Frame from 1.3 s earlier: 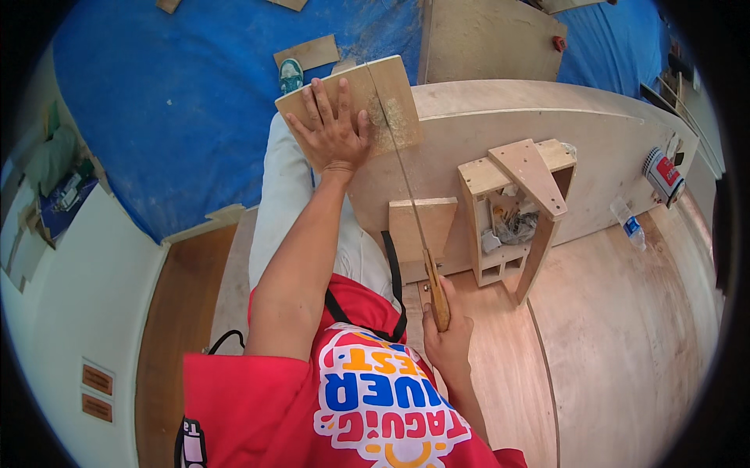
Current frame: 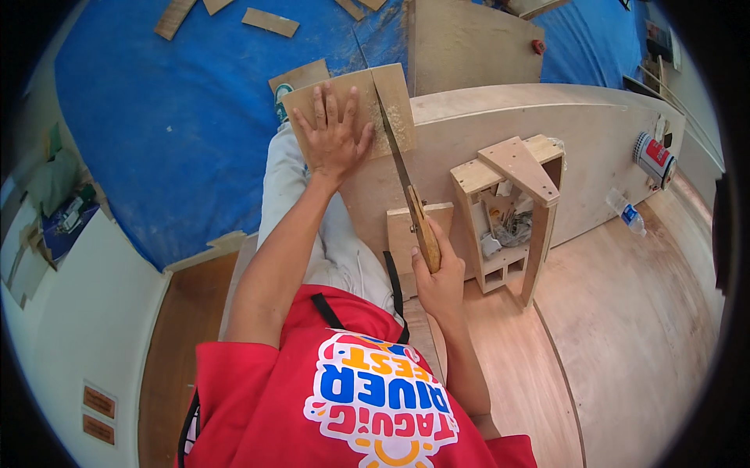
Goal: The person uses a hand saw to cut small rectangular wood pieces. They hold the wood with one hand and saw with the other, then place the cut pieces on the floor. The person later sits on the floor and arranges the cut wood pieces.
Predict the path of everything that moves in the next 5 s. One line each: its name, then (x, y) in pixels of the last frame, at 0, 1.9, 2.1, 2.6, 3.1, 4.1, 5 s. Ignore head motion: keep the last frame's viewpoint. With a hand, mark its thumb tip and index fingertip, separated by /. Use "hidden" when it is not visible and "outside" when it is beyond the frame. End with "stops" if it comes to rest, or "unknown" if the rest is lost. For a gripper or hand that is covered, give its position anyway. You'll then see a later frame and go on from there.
hand saw with wooden handle: (403, 175) (415, 201) (413, 203) (434, 235) (418, 208) (391, 143) (427, 220)
left hand: (369, 124)/(354, 89) (357, 130)/(337, 100) (357, 130)/(336, 100) (358, 126)/(339, 94) stops
right hand: (415, 247)/(428, 213) (437, 291)/(449, 249) (437, 294)/(447, 256) (450, 309)/(462, 271) (430, 270)/(439, 234) (404, 197)/(410, 160) (435, 271)/(445, 236)

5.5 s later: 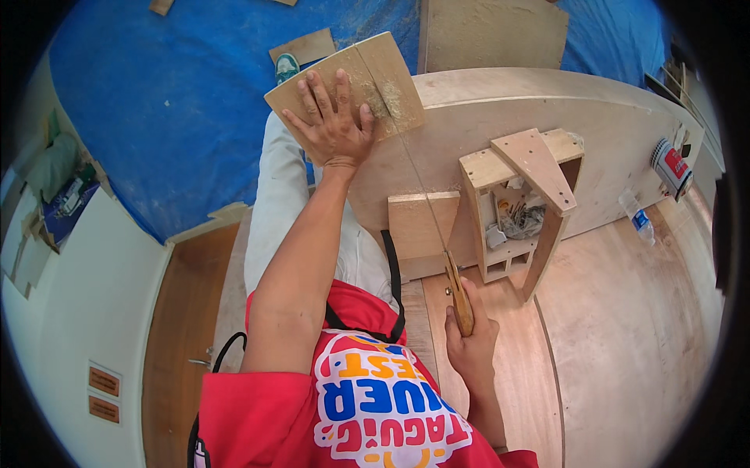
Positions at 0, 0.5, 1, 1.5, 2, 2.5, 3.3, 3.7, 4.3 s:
hand saw with wooden handle: (441, 234) (436, 233) (419, 196) (412, 171) (396, 125) (416, 208) (447, 200) (450, 192) (416, 217)
left hand: (365, 106)/(342, 70) (364, 105)/(342, 69) (366, 106)/(347, 70) (366, 108)/(347, 72) (368, 107)/(349, 72) (365, 104)/(346, 69) (365, 104)/(346, 66) (367, 106)/(347, 68) (376, 105)/(368, 66)
right hand: (445, 302)/(458, 264) (443, 294)/(455, 256) (425, 254)/(437, 214) (421, 235)/(431, 199) (414, 190)/(420, 152) (416, 294)/(440, 252) (476, 284)/(484, 231) (487, 276)/(493, 223) (420, 294)/(439, 257)

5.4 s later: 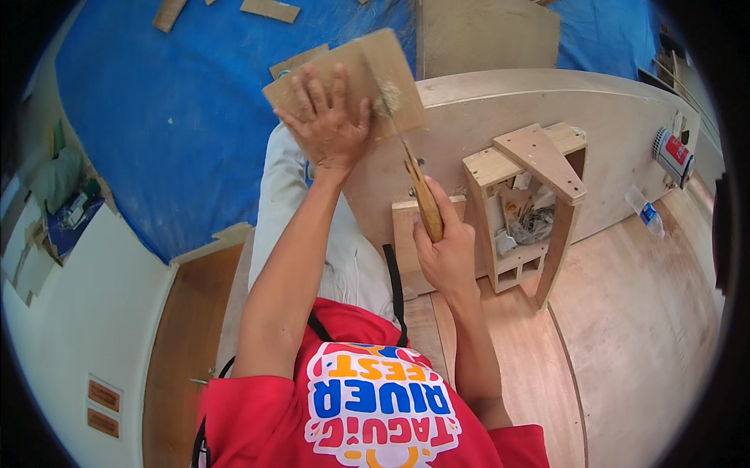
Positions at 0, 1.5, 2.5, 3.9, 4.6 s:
hand saw with wooden handle: (409, 158) (370, 145) (348, 206) (283, 364) (279, 369)
wide plywood board with saw cut: (346, 96) (314, 103) (280, 141) (192, 81) (266, 125)
left hand: (367, 101)/(344, 65) (337, 104)/(311, 72) (221, 130)/(231, 123) (185, 82)/(194, 103) (240, 132)/(255, 134)
right hand: (418, 215)/(427, 175) (391, 218)/(399, 175) (367, 283)/(377, 239) (264, 444)/(300, 429) (238, 435)/(270, 426)

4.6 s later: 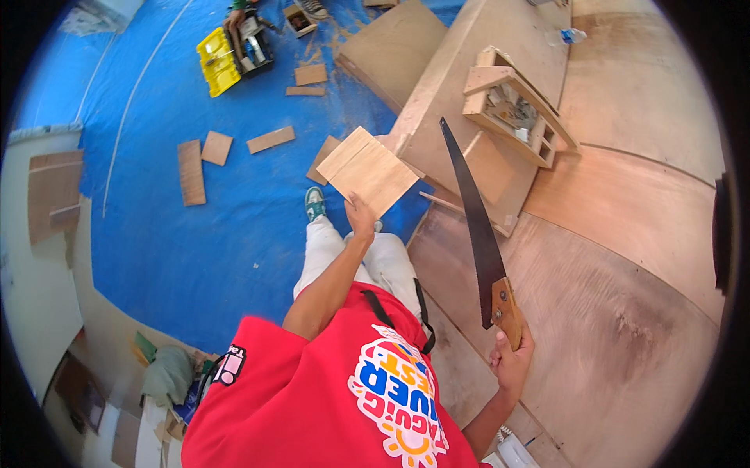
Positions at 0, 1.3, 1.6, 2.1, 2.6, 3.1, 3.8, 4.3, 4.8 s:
hand saw with wooden handle: (485, 252) (478, 199) (484, 197) (416, 191) (315, 204) (303, 177) (302, 135) (329, 155) (321, 146)
wide plywood board with saw cut: (367, 172) (415, 166) (415, 166) (415, 166) (415, 166) (415, 166) (415, 166) hidden hidden
narrow plywood strip with white label: (271, 139) (271, 139) (271, 139) (271, 139) (271, 139) (271, 139) (271, 139) (272, 131) (249, 131)
left hand: (352, 191)/(355, 193) (318, 241)/(311, 240) (306, 285)/(301, 289) (275, 254)/(272, 254) (192, 227)/(191, 227) (191, 237)/(192, 239) (226, 170)/(217, 166) (275, 138)/(261, 130) (254, 138)/(241, 132)
right hand: (500, 332)/(511, 310) (500, 265)/(505, 238) (495, 237)/(500, 208) (437, 254)/(442, 223) (329, 269)/(344, 240) (310, 235)/(327, 209) (305, 169)/(311, 152) (317, 175)/(329, 166) (313, 164)/(324, 156)

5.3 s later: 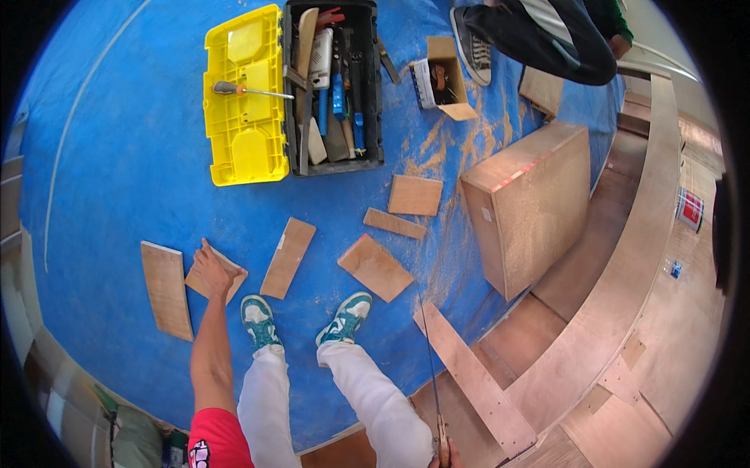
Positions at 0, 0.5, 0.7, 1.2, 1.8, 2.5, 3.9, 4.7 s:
hand saw with wooden handle: (436, 398) (433, 386) (430, 438) (425, 398) (414, 452) (455, 378) (397, 428) outside
small square plywood piece: (216, 276) (247, 295) (248, 304) stops
long plywood plank: (166, 290) (166, 290) (166, 290) (175, 293) (172, 301) (170, 308) (239, 281) (239, 281)
left hand: (242, 272)/(201, 240) (243, 315)/(237, 304) (265, 329)/(252, 310) (199, 271)/(187, 254) (201, 319)/(189, 294) (183, 305)/(159, 278) (308, 403)/(298, 384) outside
right hand: (437, 458)/(439, 452) (438, 457)/(446, 442) (434, 458)/(445, 441) (420, 461)/(435, 444) outside/(424, 453) (451, 457)/(470, 442) outside/(406, 457) outside

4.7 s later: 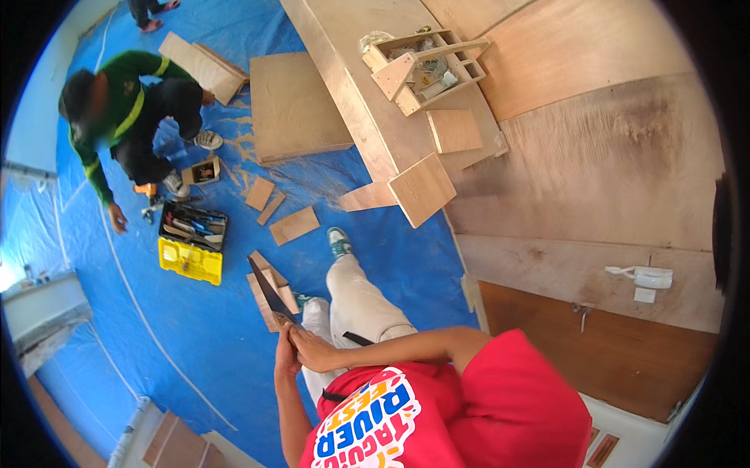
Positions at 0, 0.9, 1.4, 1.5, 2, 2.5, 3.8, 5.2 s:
hand saw with wooden handle: (273, 298) (336, 261) (330, 257) (332, 255) (336, 247) (336, 253) (293, 346) (379, 274)
thick square plywood board: (455, 131) (466, 121) (471, 142) (468, 142) (519, 102) (466, 131) (461, 142) (461, 142)
left hand: (287, 324)/(301, 326) (331, 293)/(335, 297) (328, 287)/(332, 288) (330, 285)/(333, 287) (332, 275)/(335, 277) (351, 284)/(343, 280) (309, 360)/(303, 352) (294, 332)/(287, 328)
right hand: (300, 353)/(293, 330) (434, 157)/(454, 139) (461, 174)/(477, 176) (456, 170)/(464, 177) (508, 135)/(511, 143) (462, 161)/(469, 164) (424, 253)/(425, 249) (390, 281)/(400, 277)

